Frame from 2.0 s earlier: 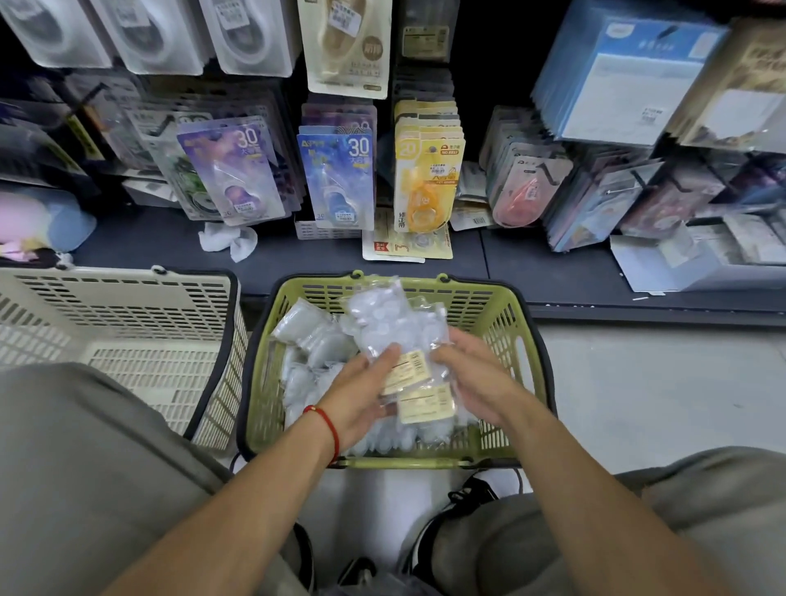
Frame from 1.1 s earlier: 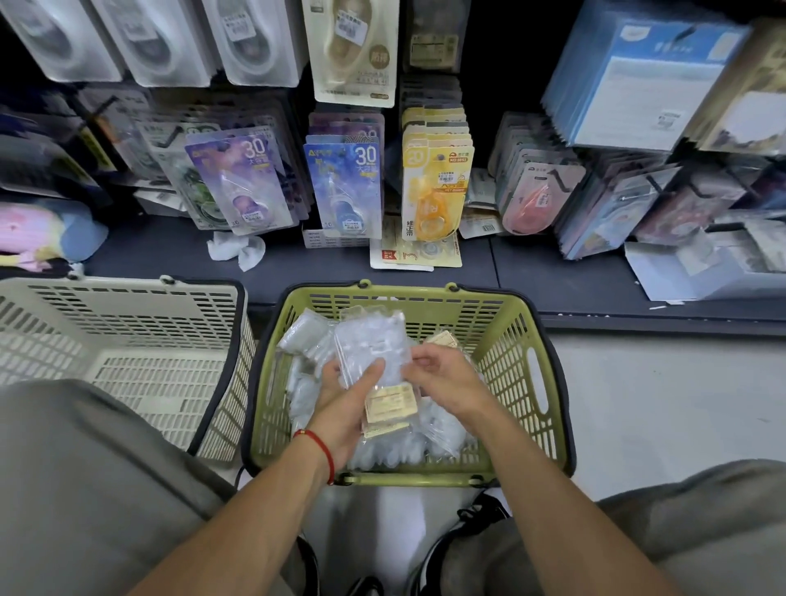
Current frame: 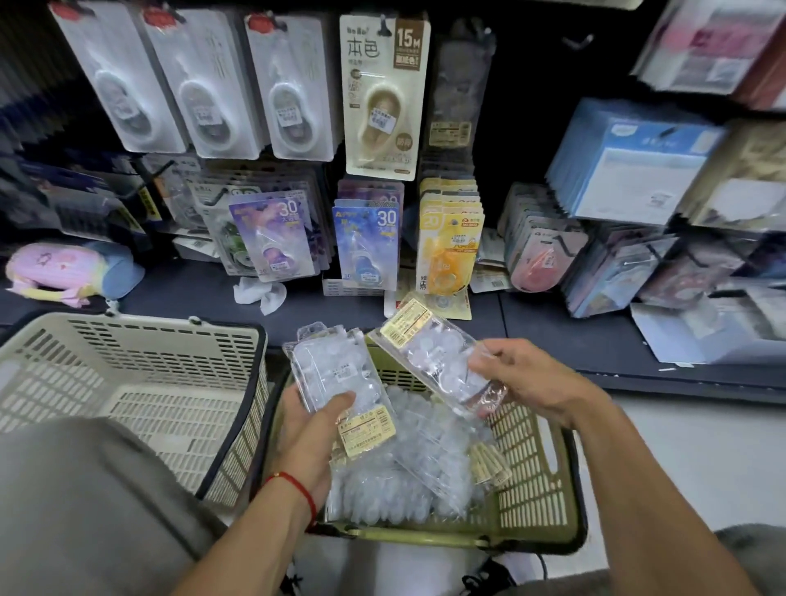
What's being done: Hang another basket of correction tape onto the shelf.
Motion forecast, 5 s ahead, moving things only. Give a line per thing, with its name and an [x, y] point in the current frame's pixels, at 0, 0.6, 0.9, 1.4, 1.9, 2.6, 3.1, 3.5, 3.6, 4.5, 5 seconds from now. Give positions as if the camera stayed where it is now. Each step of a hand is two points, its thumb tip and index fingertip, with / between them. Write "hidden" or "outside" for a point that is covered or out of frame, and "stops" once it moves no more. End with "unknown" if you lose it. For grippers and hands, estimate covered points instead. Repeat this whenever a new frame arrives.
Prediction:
clear correction tape pack with yellow label: [438, 354] [441, 324] [437, 241] [461, 158] [477, 113] [462, 74] hidden hidden hidden hidden hidden
clear correction tape pack with yellow label: [345, 391] [360, 314] [368, 269] [385, 179] [356, 165] [371, 175] [463, 122] [480, 116] [484, 117] [462, 94] hidden
clear correction tape pack with yellow label: hidden hidden hidden hidden hidden hidden [363, 170] [361, 174] [360, 174] [393, 179] [475, 128]
left hand: [353, 395]/[329, 376] [407, 292]/[398, 270] [448, 233]/[414, 203] [410, 164]/[371, 157] [364, 149]/[314, 127] [387, 166]/[339, 143] [370, 164]/[343, 151] [366, 169]/[337, 153] [364, 169]/[337, 150] [392, 172]/[358, 149] [367, 181]/[357, 144]
right hand: [461, 362]/[458, 370] [436, 269]/[446, 245] [454, 175]/[479, 137] [483, 140]/[469, 169] [507, 90]/[492, 122] [424, 175]/[421, 185] [481, 139]/[477, 155] [501, 126]/[491, 139] [502, 125]/[494, 139] [416, 195]/[421, 194] [493, 143]/[489, 150]

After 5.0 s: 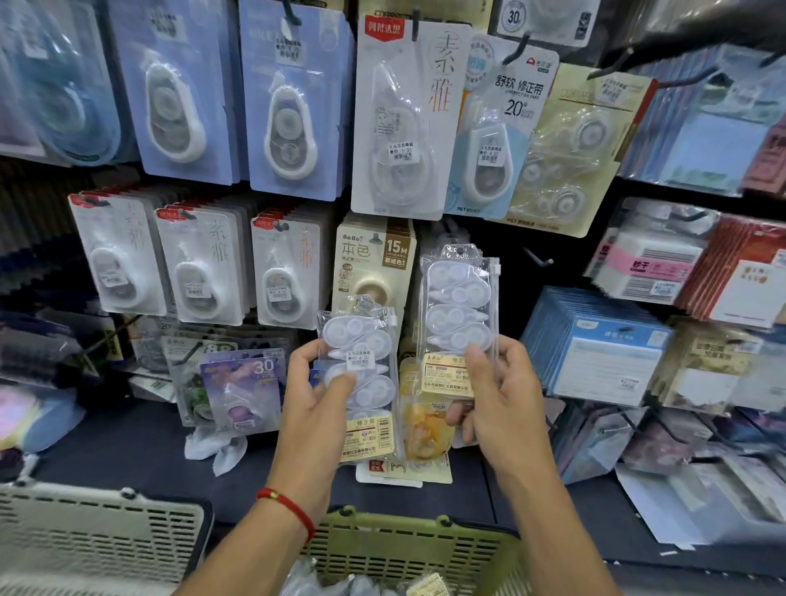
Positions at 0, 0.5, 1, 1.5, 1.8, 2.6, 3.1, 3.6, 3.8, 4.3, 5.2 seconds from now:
clear correction tape pack with yellow label: [457, 326] [459, 323] [453, 277] hidden hidden hidden hidden hidden hidden hidden hidden
clear correction tape pack with yellow label: [360, 383] [358, 383] [418, 355] [456, 324] [454, 320] [443, 263] [436, 276] stops
clear correction tape pack with yellow label: hidden hidden hidden hidden hidden hidden hidden hidden hidden [398, 595] outside
left hand: [351, 371]/[344, 341] [347, 380]/[342, 341] [393, 399]/[383, 343] [429, 414]/[418, 343] [418, 406]/[415, 342] [370, 387]/[382, 311] [339, 422]/[366, 366] outside outside outside outside
right hand: [475, 344]/[471, 348] [470, 360]/[478, 359] [435, 368]/[431, 371] [482, 332]/[465, 335] [473, 346]/[464, 334] [442, 332]/[432, 270] [451, 340]/[444, 312] outside/[420, 595] outside [416, 577]/[408, 583] outside

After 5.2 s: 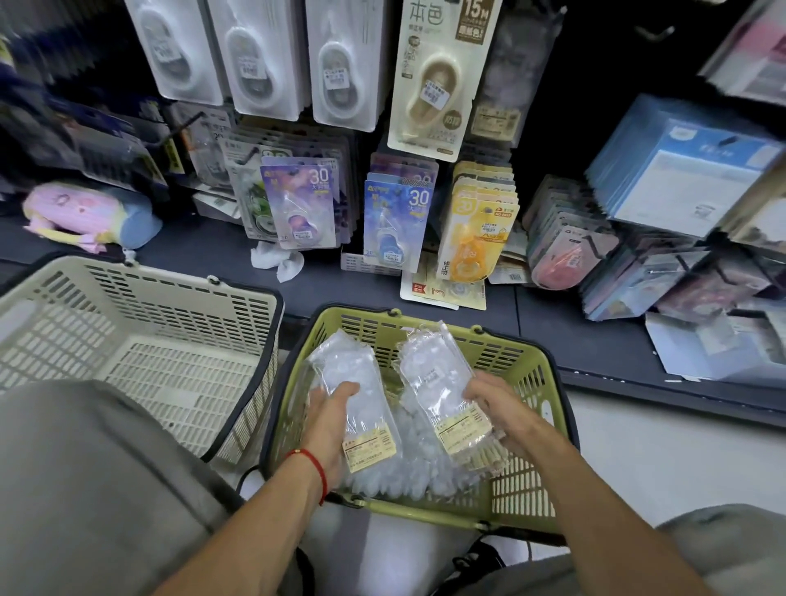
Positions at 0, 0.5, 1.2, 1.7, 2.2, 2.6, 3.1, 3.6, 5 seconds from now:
clear correction tape pack with yellow label: [442, 391] [405, 354] [561, 101] [552, 89] [536, 45] [536, 45] hidden hidden hidden
clear correction tape pack with yellow label: hidden hidden [413, 150] [406, 170] [414, 174] [461, 151] [540, 111] [532, 59] hidden
clear correction tape pack with yellow label: hidden hidden hidden hidden hidden [401, 148] [404, 154] [412, 160] [536, 107]
left hand: [356, 382]/[346, 384] [421, 339]/[390, 329] [438, 111]/[394, 91] [424, 134]/[383, 113] [437, 138]/[392, 125] [439, 121]/[393, 117] [425, 134]/[385, 124] [434, 149]/[392, 132] [411, 172]/[398, 132]
right hand: [459, 399]/[454, 397] [416, 349]/[410, 334] [585, 109]/[578, 142] [576, 92]/[547, 117] [434, 174]/[437, 173] [479, 132]/[470, 152] [554, 115]/[545, 117] [473, 173]/[476, 170] [538, 157]/[539, 164]

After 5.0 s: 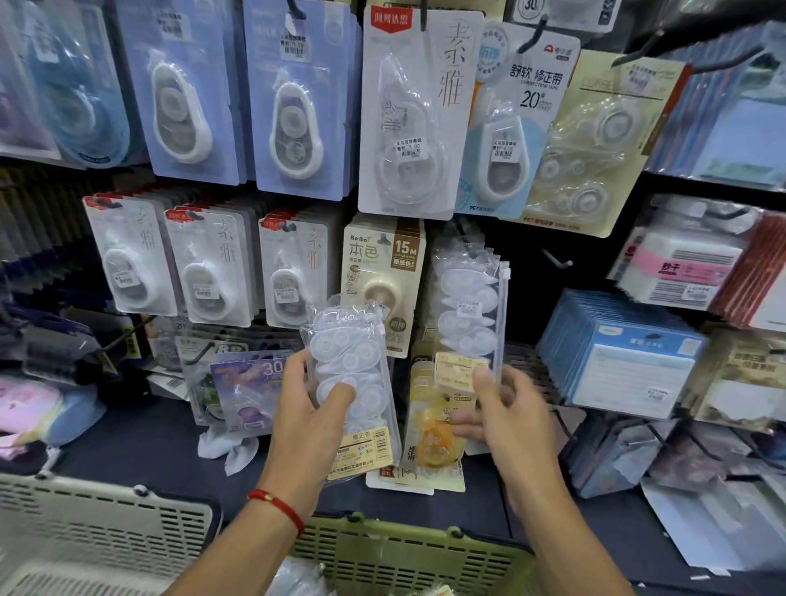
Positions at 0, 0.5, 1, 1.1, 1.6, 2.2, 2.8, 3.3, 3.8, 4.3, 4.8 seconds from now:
clear correction tape pack with yellow label: [469, 320] [455, 310] hidden hidden hidden hidden hidden hidden hidden hidden hidden
clear correction tape pack with yellow label: [351, 391] [369, 393] [470, 332] [476, 331] [463, 316] [463, 316] hidden hidden hidden hidden hidden
clear correction tape pack with yellow label: hidden hidden [355, 377] [356, 377] [360, 376] [447, 344] [472, 325] [457, 349] [471, 361] [470, 330] [457, 292]
left hand: [352, 390]/[340, 347] [369, 394]/[346, 353] [359, 397]/[343, 357] [359, 397]/[343, 357] [356, 402]/[345, 357] [401, 417]/[397, 355] [431, 434]/[422, 355] [432, 388]/[427, 344] [429, 398]/[436, 356] [374, 377]/[378, 330] [368, 388]/[391, 323]
right hand: [480, 363]/[485, 359] [397, 417]/[401, 422] [506, 359]/[490, 367] [510, 356]/[494, 366] [488, 371]/[504, 364] [460, 366]/[456, 380] [496, 345]/[474, 349] [480, 342]/[471, 353] [507, 282]/[498, 303] [484, 246]/[476, 266] [455, 340]/[452, 296]

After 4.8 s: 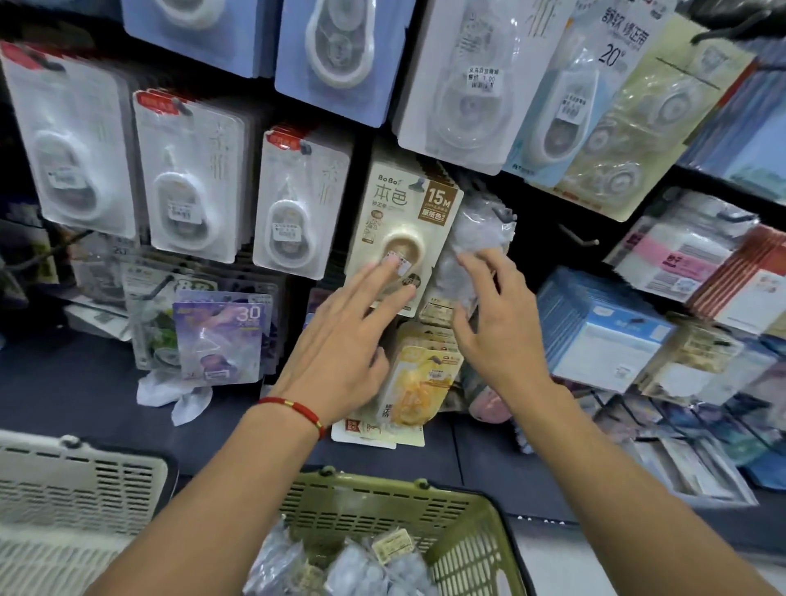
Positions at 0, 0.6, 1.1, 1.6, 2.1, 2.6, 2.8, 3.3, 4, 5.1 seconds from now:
clear correction tape pack with yellow label: [469, 256] [447, 250] stops
clear correction tape pack with yellow label: hidden hidden hidden hidden hidden hidden hidden hidden [395, 595] [434, 396]
clear correction tape pack with yellow label: hidden hidden hidden hidden hidden outside outside outside outside [378, 373]
left hand: [373, 346]/[408, 280] [348, 392]/[379, 354] outside/[219, 507] outside/[236, 539] outside/[277, 578] outside outside [317, 590]/[323, 592] outside [453, 416]/[403, 360]
right hand: [463, 305]/[466, 259] [456, 350]/[446, 325] [307, 567]/[301, 505] outside/[283, 545] outside/[303, 590] outside outside outside [414, 580]/[408, 570] [468, 375]/[461, 386]

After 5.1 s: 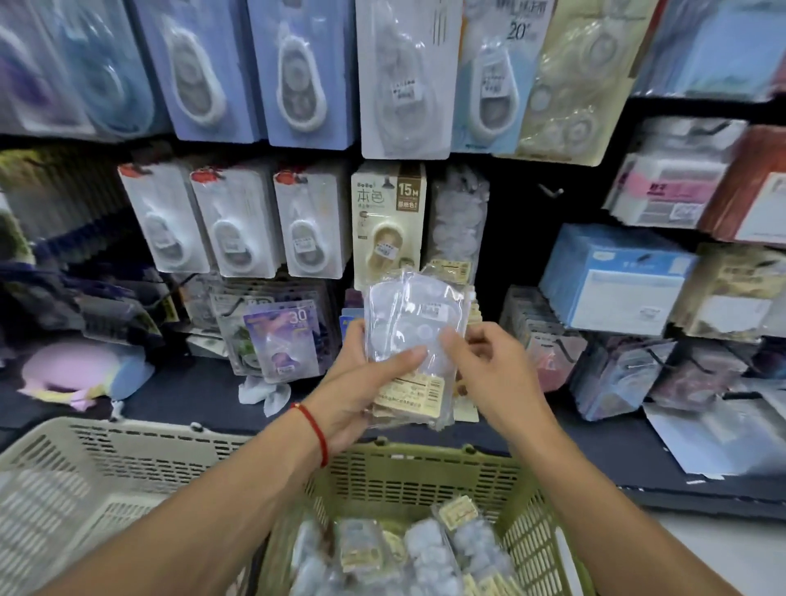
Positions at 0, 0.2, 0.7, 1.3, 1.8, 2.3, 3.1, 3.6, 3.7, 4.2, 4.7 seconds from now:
clear correction tape pack with yellow label: [420, 347] [432, 309] [465, 252] [451, 226] [451, 226] hidden hidden hidden hidden hidden hidden
clear correction tape pack with yellow label: [376, 336] [383, 289] [365, 305] [368, 307] [396, 315] [476, 252] [457, 230] hidden hidden hidden hidden
clear correction tape pack with yellow label: hidden hidden hidden hidden hidden [385, 314] [410, 312] [474, 258] [476, 259] [461, 243] hidden
clear correction tape pack with yellow label: hidden hidden hidden hidden hidden hidden [364, 303] [377, 312] [379, 313] [376, 313] [456, 272]
left hand: [430, 356]/[399, 325] [428, 304]/[402, 289] [373, 282]/[351, 275] [380, 284]/[358, 275] [385, 292]/[374, 286] [386, 314]/[367, 277] [400, 318]/[371, 285] [388, 313]/[364, 281] [389, 312]/[366, 280] [377, 324]/[376, 295] [424, 335]/[420, 285]
right hand: [445, 325]/[449, 338] [457, 289]/[452, 309] [495, 231]/[484, 251] [451, 283]/[454, 281] [429, 316]/[427, 312] [507, 270]/[503, 274] [419, 321]/[418, 328] [490, 270]/[475, 279] [491, 269]/[476, 280] [472, 311]/[483, 300] [475, 294]/[467, 301]

